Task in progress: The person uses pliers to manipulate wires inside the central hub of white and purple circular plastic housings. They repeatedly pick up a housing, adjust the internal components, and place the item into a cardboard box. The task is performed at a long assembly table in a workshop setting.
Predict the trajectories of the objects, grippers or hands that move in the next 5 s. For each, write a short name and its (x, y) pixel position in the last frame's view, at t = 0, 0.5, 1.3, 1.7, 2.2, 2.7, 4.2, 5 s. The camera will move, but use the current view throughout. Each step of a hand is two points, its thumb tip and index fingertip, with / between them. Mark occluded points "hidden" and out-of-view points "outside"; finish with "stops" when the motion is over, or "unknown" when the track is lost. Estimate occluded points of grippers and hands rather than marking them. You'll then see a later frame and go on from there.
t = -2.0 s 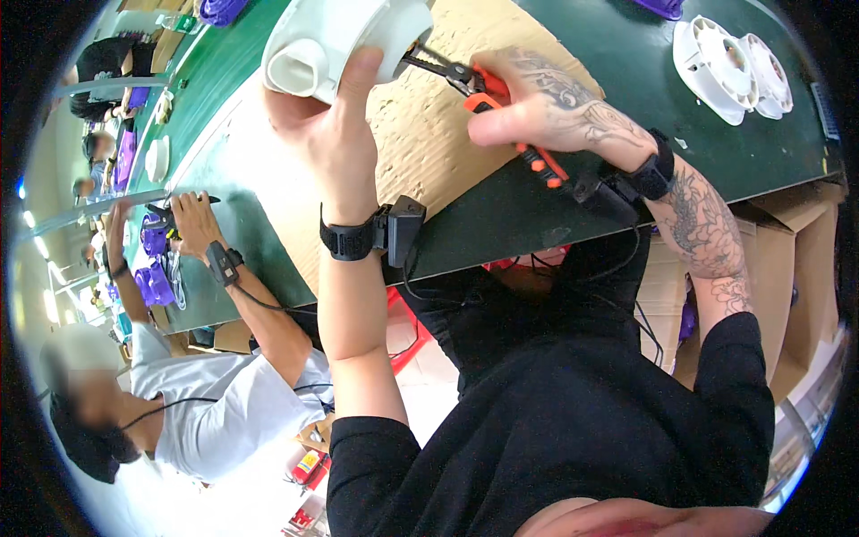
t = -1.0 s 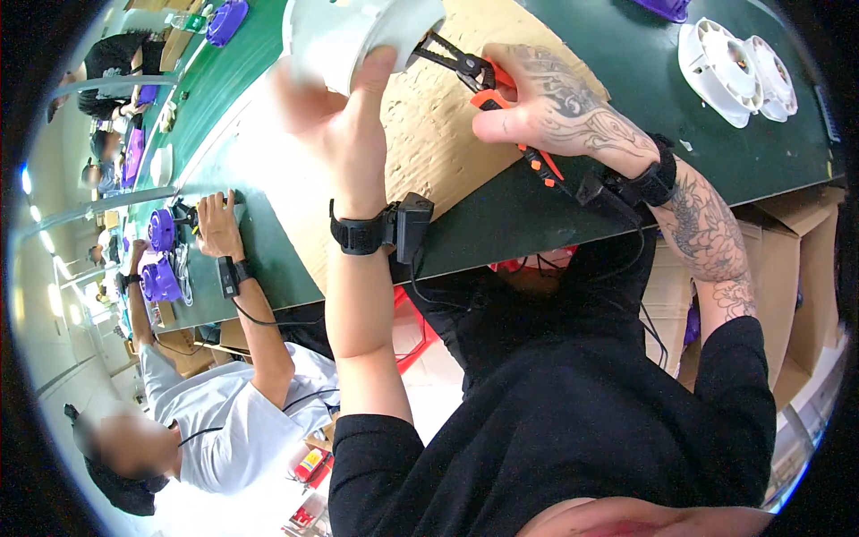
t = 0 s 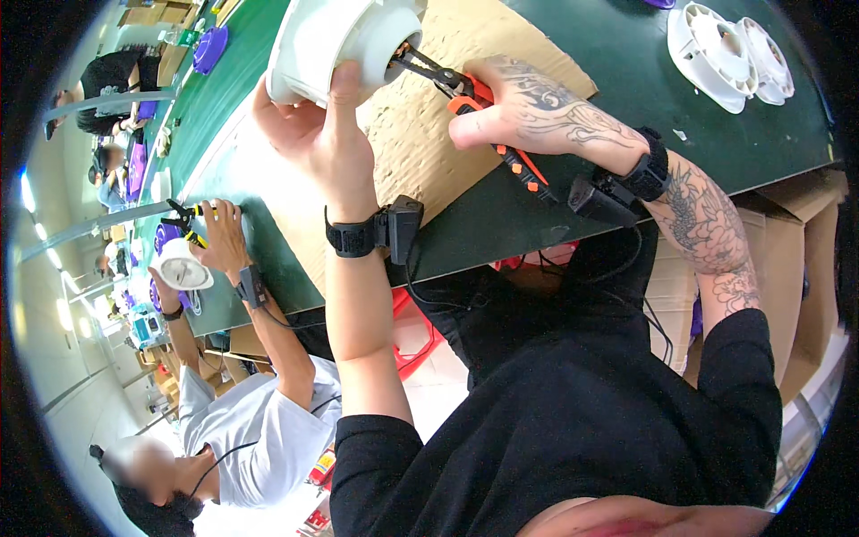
white circular plastic housing: (345, 43) (359, 40) (356, 123) (363, 113) (363, 110) (371, 108) (369, 103) (372, 98)
orange and black pliers: (470, 97) (485, 66) (469, 119) (476, 114) (476, 111) (484, 112) (483, 121) (481, 104)
left hand: (345, 68)/(284, 66) (318, 66)/(299, 66) (356, 61)/(333, 79) (374, 46)/(337, 72) (386, 42)/(334, 67) (390, 38)/(336, 65) (395, 52)/(355, 43) (379, 36)/(362, 51)
right hand: (456, 135)/(476, 103) (491, 102)/(504, 120) (481, 147)/(468, 82) (494, 147)/(487, 91) (492, 138)/(480, 75) (500, 137)/(495, 85) (502, 157)/(496, 117) (498, 135)/(492, 78)

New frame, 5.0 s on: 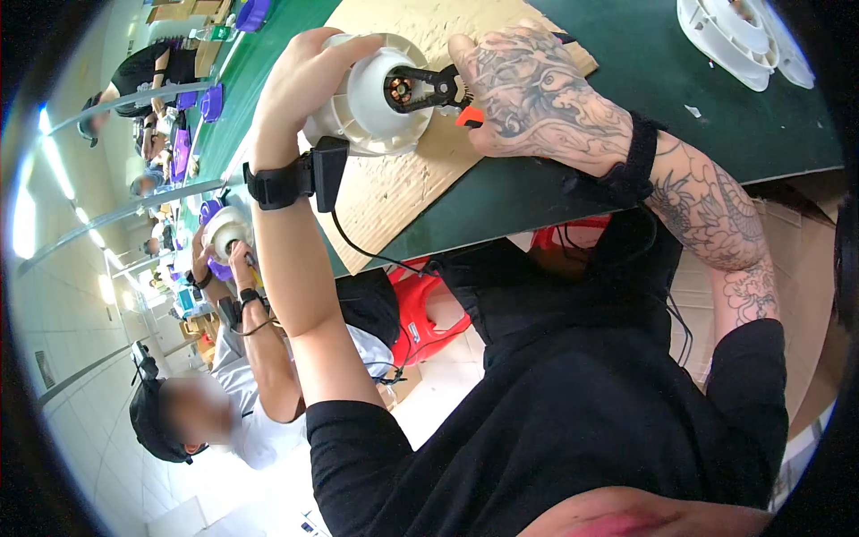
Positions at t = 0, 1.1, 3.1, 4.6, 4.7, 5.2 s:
white circular plastic housing: (372, 94) (374, 90) (320, 32) (361, 31) stops
orange and black pliers: (464, 94) (470, 92) (458, 66) (469, 71) (472, 72) (475, 78)
left hand: (368, 39)/(361, 52) (386, 35)/(364, 44) (321, 30)/(285, 33) (355, 36)/(318, 30) (357, 35)/(319, 29) (361, 43)/(314, 37)
right hand: (484, 122)/(473, 68) (494, 121)/(477, 71) (443, 101)/(468, 90) (454, 121)/(475, 101) (457, 119)/(478, 98) (461, 127)/(487, 114)

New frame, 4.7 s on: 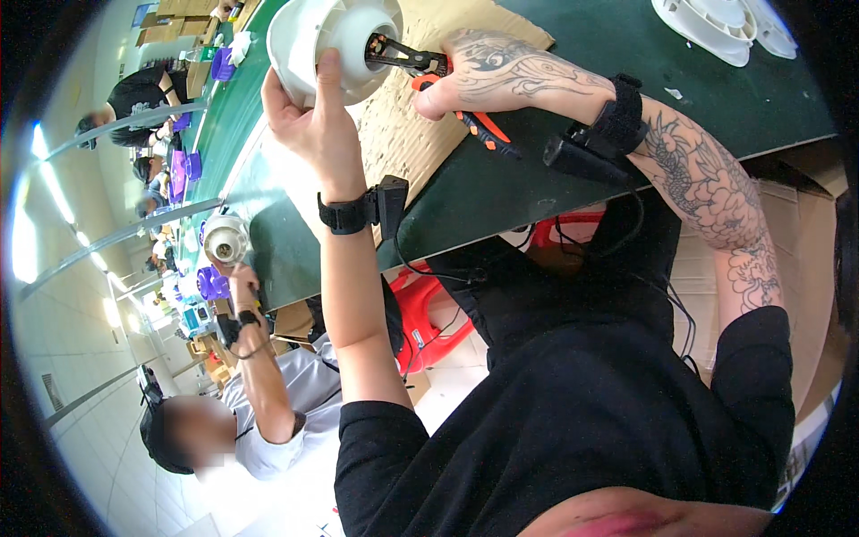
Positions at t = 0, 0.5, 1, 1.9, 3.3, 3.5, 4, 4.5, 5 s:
white circular plastic housing: (336, 46) (335, 51) (318, 57) (327, 69) (305, 82) (318, 80) (335, 102) (356, 181) (306, 185)
orange and black pliers: (439, 75) (439, 80) (439, 83) (434, 102) (420, 109) (418, 106) (463, 148) (471, 213) (470, 260)
left hand: (329, 51)/(296, 48) (333, 58)/(293, 56) (317, 79)/(277, 83) (308, 83)/(253, 89) (297, 94)/(268, 94) (310, 94)/(270, 94) (320, 117)/(288, 106) (354, 176)/(310, 156) (302, 214)/(263, 204)
right hand: (426, 119)/(449, 100) (428, 126)/(456, 113) (416, 102)/(439, 120) (413, 122)/(435, 138) (409, 134)/(433, 139) (413, 127)/(436, 136) (443, 155)/(469, 175) (471, 256)/(476, 219) (453, 294)/(463, 293)

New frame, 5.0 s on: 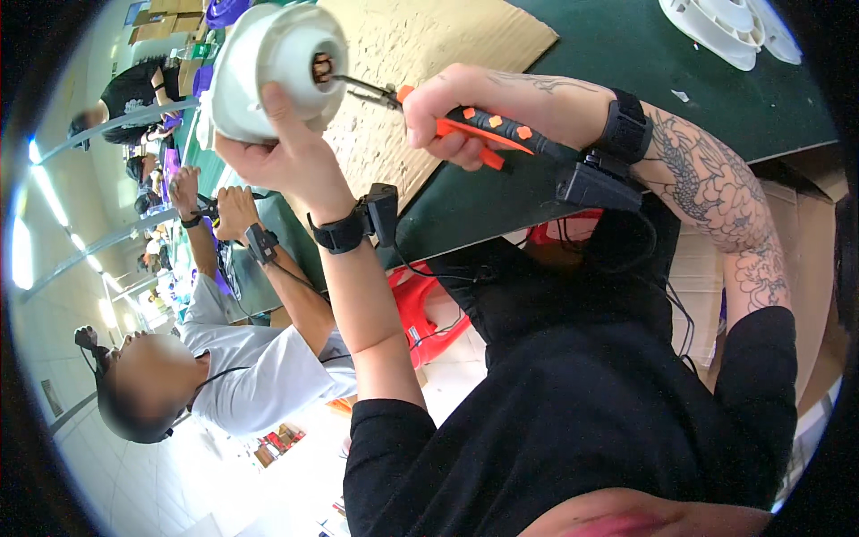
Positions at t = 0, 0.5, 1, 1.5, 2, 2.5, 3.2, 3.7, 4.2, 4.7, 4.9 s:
white circular plastic housing: (279, 70) (318, 131) (334, 130) (334, 116) (335, 115) (339, 113) (317, 95) (337, 68) (364, 46) (370, 30) (375, 27)
orange and black pliers: (423, 107) (439, 130) (440, 144) (433, 128) (428, 126) (433, 121) (427, 126) (431, 119) (429, 95) (435, 62) (439, 67)
left hand: (271, 84)/(239, 95) (279, 104)/(282, 100) (327, 100)/(311, 87) (327, 77)/(312, 75) (328, 76)/(311, 79) (344, 77)/(318, 76) (325, 67)/(268, 61) (345, 34)/(283, 30) outside/(299, 3) outside outside
right hand: (404, 134)/(421, 155) (452, 157)/(441, 88) (456, 175)/(449, 115) (451, 156)/(455, 108) (436, 156)/(447, 107) (445, 150)/(435, 102) (411, 159)/(438, 158) (401, 124)/(419, 138) (392, 107)/(438, 119) (395, 58)/(423, 75) (416, 65)/(435, 78)

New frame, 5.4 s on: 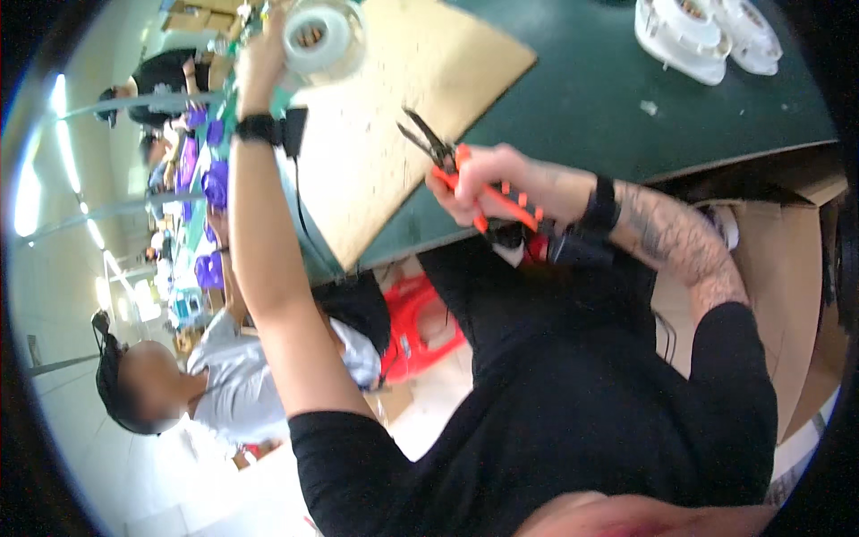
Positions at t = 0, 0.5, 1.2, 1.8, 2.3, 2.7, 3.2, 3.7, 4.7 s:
white circular plastic housing: (322, 43) (508, 41) outside stops
orange and black pliers: (456, 169) (680, 149) (732, 370) (644, 374) (640, 361) (665, 371) (776, 371) (507, 124) (464, 21)
white circular plastic housing: hidden hidden hidden (661, 384) (661, 376) (702, 360) (801, 302) (378, 93) (336, 83)
flat cardboard sheet: (376, 110) (376, 110) (376, 110) (376, 110) (376, 110) (351, 124) (433, 121) (449, 125) (449, 125)
left hand: (280, 17)/(270, 37) outside/(481, 23) outside (632, 506)/(642, 520) (586, 536)/outside (454, 135)/(428, 87) (562, 233)/(556, 161) (355, 53)/(432, 19) (314, 82)/(328, 78)
right hand: (455, 186)/(465, 195) (680, 189)/(644, 155) (731, 361)/(723, 368) (648, 362)/(641, 370) (648, 344)/(639, 350) (677, 347)/(674, 346) (764, 383)/(786, 333) (570, 245)/(418, 84) (458, 41)/(482, 32)

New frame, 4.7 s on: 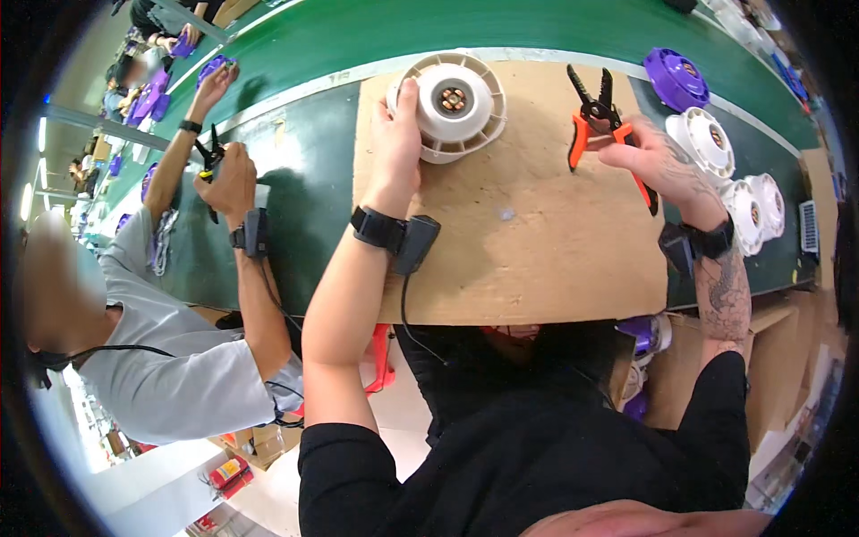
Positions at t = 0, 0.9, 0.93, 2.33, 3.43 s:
orange and black pliers: (601, 126) (579, 102) (578, 104) (531, 85) (532, 102)
left hand: (405, 85)/(413, 87) (415, 78)/(415, 88) (415, 79)/(415, 88) (432, 89)/(413, 87) (440, 92)/(413, 82)
right hand: (599, 146)/(600, 139) (560, 125)/(578, 109) (565, 124)/(585, 105) (560, 109)/(545, 55) (562, 138)/(562, 78)

